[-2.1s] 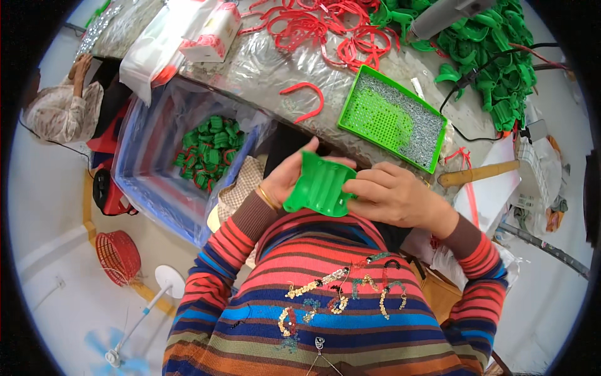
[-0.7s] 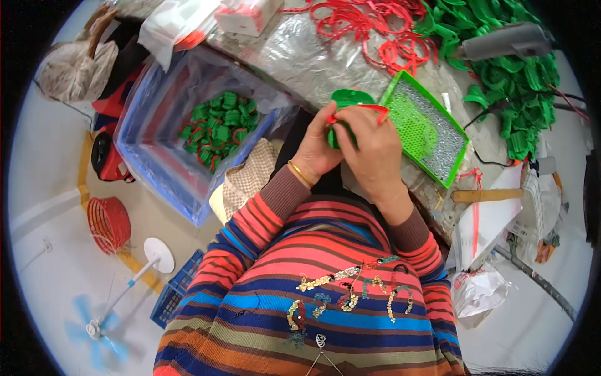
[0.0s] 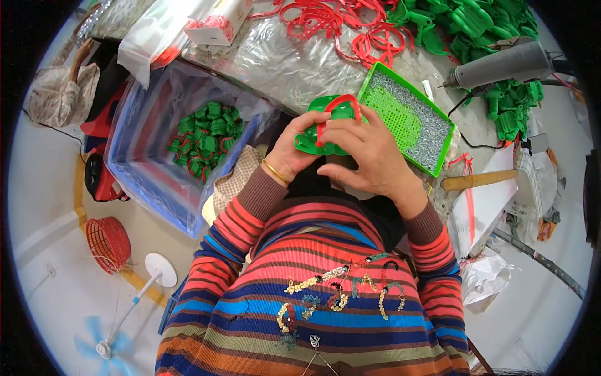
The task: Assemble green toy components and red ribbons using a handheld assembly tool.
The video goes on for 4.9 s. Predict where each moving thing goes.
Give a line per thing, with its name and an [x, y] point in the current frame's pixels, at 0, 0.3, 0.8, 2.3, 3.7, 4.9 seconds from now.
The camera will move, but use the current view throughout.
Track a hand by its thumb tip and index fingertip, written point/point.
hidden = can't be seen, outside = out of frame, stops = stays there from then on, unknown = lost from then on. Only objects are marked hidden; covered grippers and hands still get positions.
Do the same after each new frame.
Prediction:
green plastic toy jaw: [325, 124] [334, 124] [343, 136] [356, 139] [345, 149] [375, 170]
red U-shaped toothed strip: [342, 102] [345, 103] [347, 107] [358, 111] [348, 119] [381, 146]
gray electric screwdriver: [500, 66] [500, 66] [500, 66] [500, 66] [500, 66] [466, 102]
left hand: [318, 113]/[338, 109] [327, 115]/[332, 97] [315, 116]/[341, 110] [351, 149]/[348, 105] [319, 136]/[354, 122] [364, 151]/[392, 163]
right hand: [328, 167]/[328, 137] [372, 126]/[375, 114] [375, 121]/[377, 119] [374, 128]/[375, 127] [368, 145]/[361, 115] [436, 84]/[441, 82]

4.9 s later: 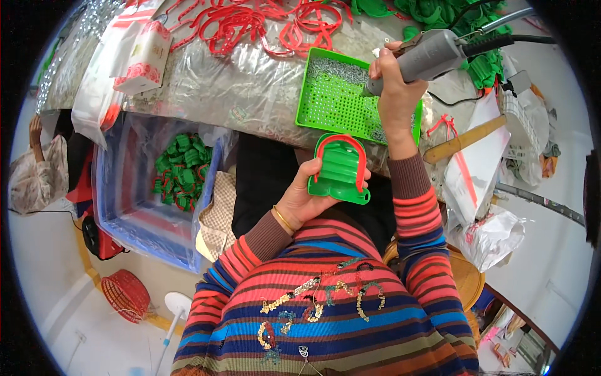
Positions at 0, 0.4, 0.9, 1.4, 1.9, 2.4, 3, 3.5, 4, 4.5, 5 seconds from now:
green plastic toy jaw: [340, 169] [339, 169] [338, 163] [335, 161] [336, 161] [337, 159] [338, 163] [334, 158] [332, 154] stops
red U-shaped toothed strip: [341, 139] [339, 139] [338, 132] [335, 131] [337, 130] [337, 128] [338, 131] [335, 126] [333, 123] stops
gray electric screwdriver: [421, 60] [412, 62] [404, 59] [404, 60] [426, 61] [419, 82] [420, 98] [441, 64] [412, 56] [429, 66] [431, 136]
left hand: [318, 154]/[358, 155] [318, 155]/[358, 154] [316, 149]/[357, 149] [314, 148]/[354, 147] [314, 146]/[354, 145] [315, 144]/[354, 144] [319, 151]/[355, 145] [311, 142]/[353, 144] [309, 137]/[350, 139] [310, 133]/[350, 135] [308, 137]/[341, 133]
right hand: [380, 51]/[386, 47] [373, 54]/[377, 50] [369, 53]/[375, 51] [370, 54]/[375, 50] [388, 48]/[392, 43] [372, 71]/[372, 59] [372, 83]/[374, 70] [399, 52]/[405, 45] [375, 50]/[378, 46] [396, 50]/[400, 44] [387, 111]/[384, 95]

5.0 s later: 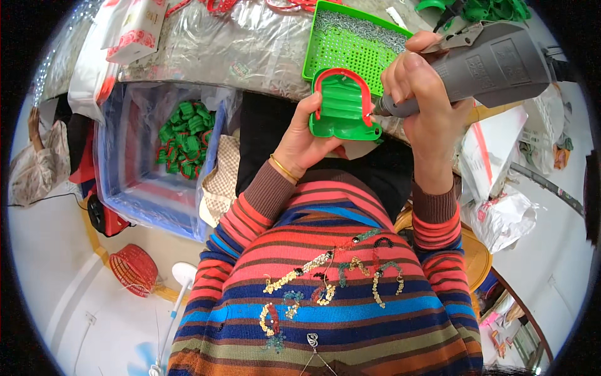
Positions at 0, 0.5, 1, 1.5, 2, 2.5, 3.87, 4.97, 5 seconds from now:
green plastic toy jaw: [343, 105] [344, 106] [347, 99] [341, 107] [337, 108] [334, 105] [279, 128] hidden hidden
red U-shaped toothed strip: [342, 73] [342, 72] [343, 62] [341, 73] [336, 74] [330, 69] [285, 98] hidden hidden
gray electric screwdriver: [472, 73] [479, 95] [528, 85] [436, 8] [420, 9] [442, 28] [510, 59] hidden hidden
left hand: [317, 90]/[354, 88] [316, 95]/[351, 93] [319, 90]/[364, 91] [311, 89]/[361, 95] [304, 86]/[356, 93] [297, 82]/[348, 82] [259, 115]/[296, 109] [271, 114]/[274, 104] [271, 115]/[274, 105]
right hand: [409, 57]/[405, 41] [405, 74]/[410, 62] [477, 69]/[463, 29] [388, 1]/outside [379, 3]/outside [379, 13]/outside [505, 74]/outside outside outside

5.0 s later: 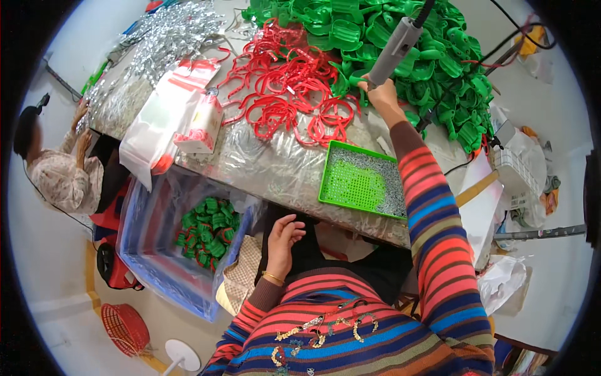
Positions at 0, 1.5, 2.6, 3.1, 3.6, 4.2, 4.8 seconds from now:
green plastic toy jaw: [360, 83] [306, 240] [289, 200] [311, 215] [312, 213] [328, 214] [325, 212]
red U-shaped toothed strip: hidden hidden [280, 183] [285, 207] [317, 167] [321, 186] [330, 185]
left hand: [292, 224]/[294, 216] [281, 226]/[308, 216] [271, 205]/[290, 189] [284, 198]/[319, 191] [288, 207]/[317, 196] [315, 216]/[316, 185] [315, 220]/[313, 184]
right hand: [361, 83]/[366, 78] [308, 141]/[309, 140] [282, 207]/[286, 202] [304, 187]/[299, 178] [340, 183]/[340, 181] [338, 196]/[339, 193] [343, 197]/[343, 197]

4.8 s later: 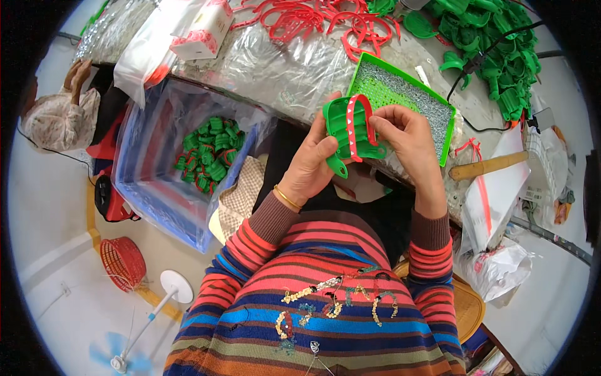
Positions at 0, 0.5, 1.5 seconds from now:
left hand: [336, 137]/[337, 97] [342, 143]/[337, 99] [358, 155]/[343, 104]

